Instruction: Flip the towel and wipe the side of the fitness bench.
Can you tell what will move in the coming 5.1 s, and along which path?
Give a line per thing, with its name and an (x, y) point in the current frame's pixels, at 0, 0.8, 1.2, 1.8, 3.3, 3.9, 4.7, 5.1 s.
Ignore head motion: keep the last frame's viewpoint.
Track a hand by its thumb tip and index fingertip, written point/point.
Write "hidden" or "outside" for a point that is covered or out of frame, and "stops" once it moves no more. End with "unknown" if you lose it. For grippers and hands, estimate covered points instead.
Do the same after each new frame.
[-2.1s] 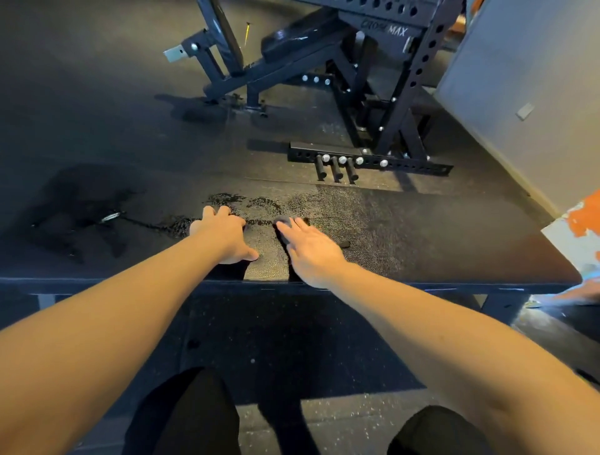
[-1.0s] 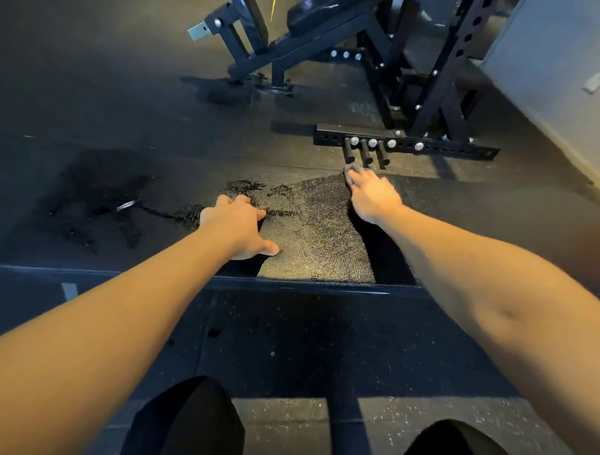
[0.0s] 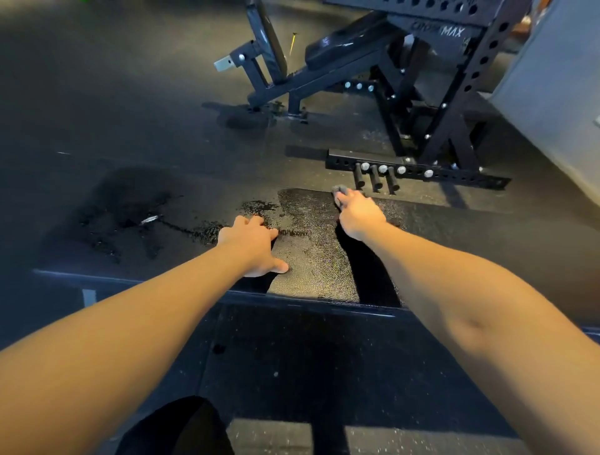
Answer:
green and dark gray towel: (341, 192) (313, 254) (308, 275) (297, 277) (294, 254) (256, 233) (270, 206) (285, 185)
left hand: (290, 266)/(276, 228) (276, 262)/(265, 240) (275, 263)/(265, 240) (240, 258)/(231, 248) (213, 257)/(211, 247) stops
right hand: (347, 212)/(337, 195) (313, 269)/(301, 254) (299, 289)/(293, 265) (286, 299)/(281, 274) (289, 267)/(286, 250) (257, 251)/(246, 233) (265, 219)/(261, 208) (285, 197)/(281, 192)

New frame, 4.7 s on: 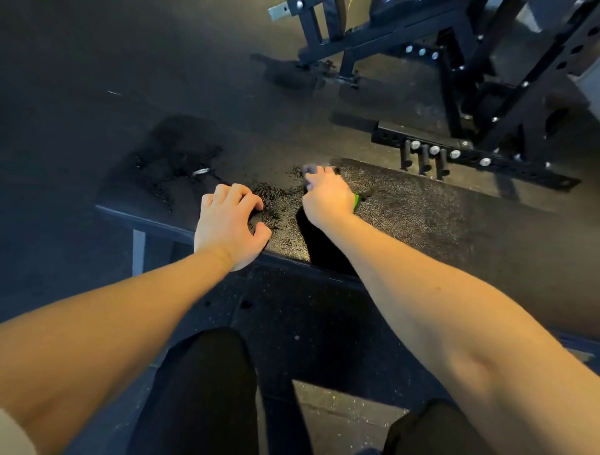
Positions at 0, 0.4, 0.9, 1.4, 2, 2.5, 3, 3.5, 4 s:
green and dark gray towel: (322, 174) (340, 154) (328, 146) (311, 165) (292, 217) (270, 225) (254, 228) (254, 236) (285, 182)
left hand: (261, 222)/(257, 210) (261, 222)/(257, 210) (262, 222)/(257, 210) (261, 222)/(256, 210) (263, 221)/(259, 209) (214, 217)/(211, 213) (209, 218)/(209, 211) (174, 211)/(170, 206) (191, 200)/(184, 194)
right hand: (316, 188)/(312, 175) (337, 167)/(333, 161) (329, 160)/(324, 161) (314, 185)/(306, 174) (296, 235)/(280, 216) (269, 244)/(257, 220) (254, 243)/(234, 225) (265, 252)/(244, 238) (278, 193)/(278, 176)

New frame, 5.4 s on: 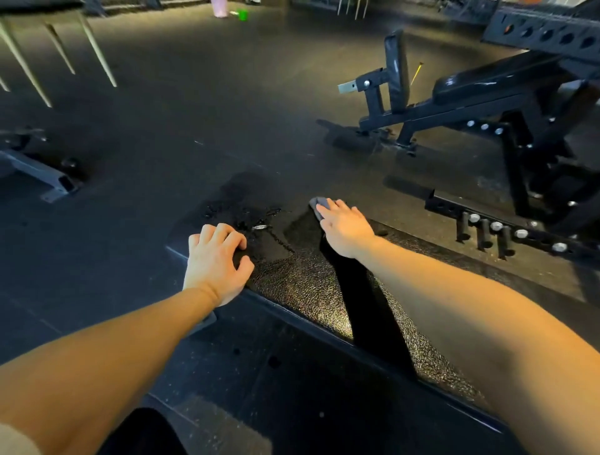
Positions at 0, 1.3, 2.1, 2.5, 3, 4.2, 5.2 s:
green and dark gray towel: (322, 206) (254, 275) (195, 238) (216, 264) (164, 230) (218, 239) (289, 192)
left hand: (245, 255)/(241, 249) (191, 247)/(183, 240) (177, 245)/(165, 233) (172, 244)/(164, 233) (159, 250)/(165, 242) (181, 229)/(176, 222) (215, 225)/(202, 215)
right hand: (327, 221)/(320, 204) (263, 290)/(248, 268) (202, 251)/(191, 238) (229, 280)/(208, 267) (179, 236)/(162, 227) (229, 250)/(215, 234) (280, 205)/(286, 199)

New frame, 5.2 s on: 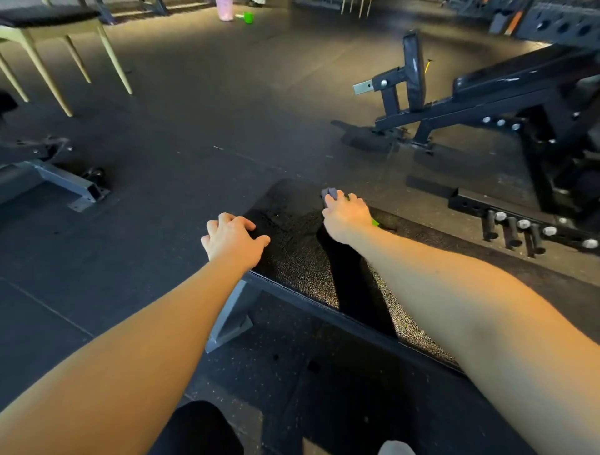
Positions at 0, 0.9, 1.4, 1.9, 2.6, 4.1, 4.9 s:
green and dark gray towel: (334, 198) (316, 193) (278, 201) (258, 192) (275, 188) (496, 189) hidden
left hand: (267, 233)/(252, 223) (241, 232)/(255, 225) (239, 237)/(232, 227) (239, 236)/(232, 226) (238, 234)/(232, 226) (463, 207)/(402, 226) unknown
right hand: (327, 211)/(329, 205) (323, 204)/(315, 191) (290, 211)/(278, 195) (270, 201)/(259, 191) (276, 201)/(272, 191) (529, 166)/(446, 168) unknown

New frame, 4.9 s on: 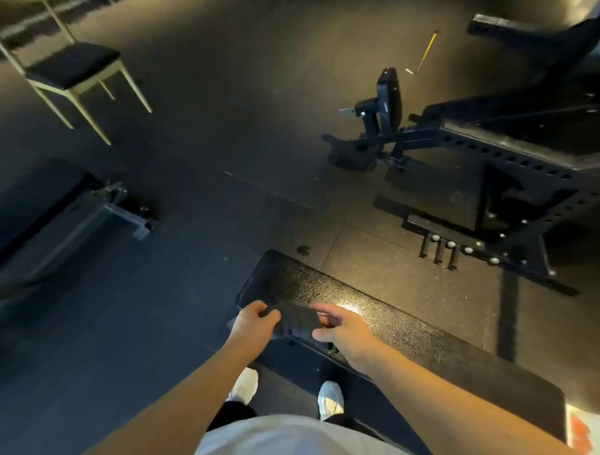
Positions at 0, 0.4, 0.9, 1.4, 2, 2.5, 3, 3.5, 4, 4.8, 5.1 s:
green and dark gray towel: (296, 322) (280, 349) (311, 448) outside outside outside outside outside outside outside outside
left hand: (274, 313)/(266, 322) (274, 317)/(263, 315) (309, 448)/(311, 436) outside outside outside outside outside outside outside outside
right hand: (314, 337)/(310, 310) (293, 371)/(289, 365) outside/(315, 426) outside outside outside outside outside outside outside outside

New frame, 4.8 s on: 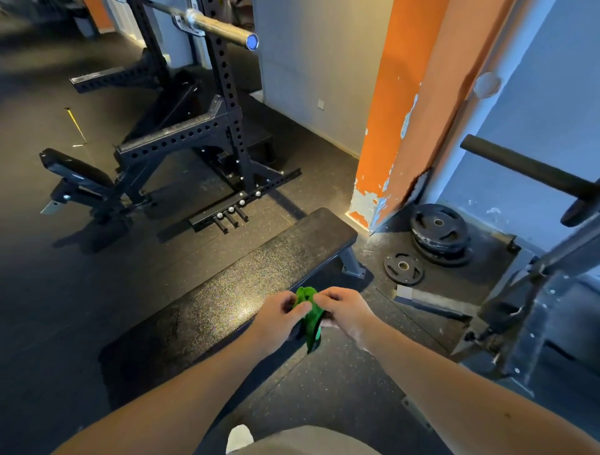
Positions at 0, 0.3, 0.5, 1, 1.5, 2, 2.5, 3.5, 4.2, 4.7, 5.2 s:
green and dark gray towel: (308, 317) (333, 316) (348, 315) (345, 294) (352, 270) (353, 263) (352, 245) (349, 247) (337, 258) (332, 263) (324, 272)
left hand: (311, 306)/(301, 313) (333, 311)/(328, 312) (343, 309)/(339, 308) (335, 282)/(328, 272) (354, 258)/(357, 255) (345, 248)/(342, 244) (341, 246)/(340, 241) (333, 252)/(334, 250) (329, 256)/(329, 254) (328, 256)/(328, 254) (325, 259)/(325, 257)
right hand: (316, 297)/(312, 303) (351, 308)/(340, 307) (359, 318)/(356, 295) (347, 284)/(350, 284) (355, 260)/(351, 262) (353, 256)/(357, 256) (357, 240)/(357, 239) (355, 242)/(355, 243) (342, 252)/(342, 254) (336, 256)/(337, 259) (330, 262)/(330, 265)

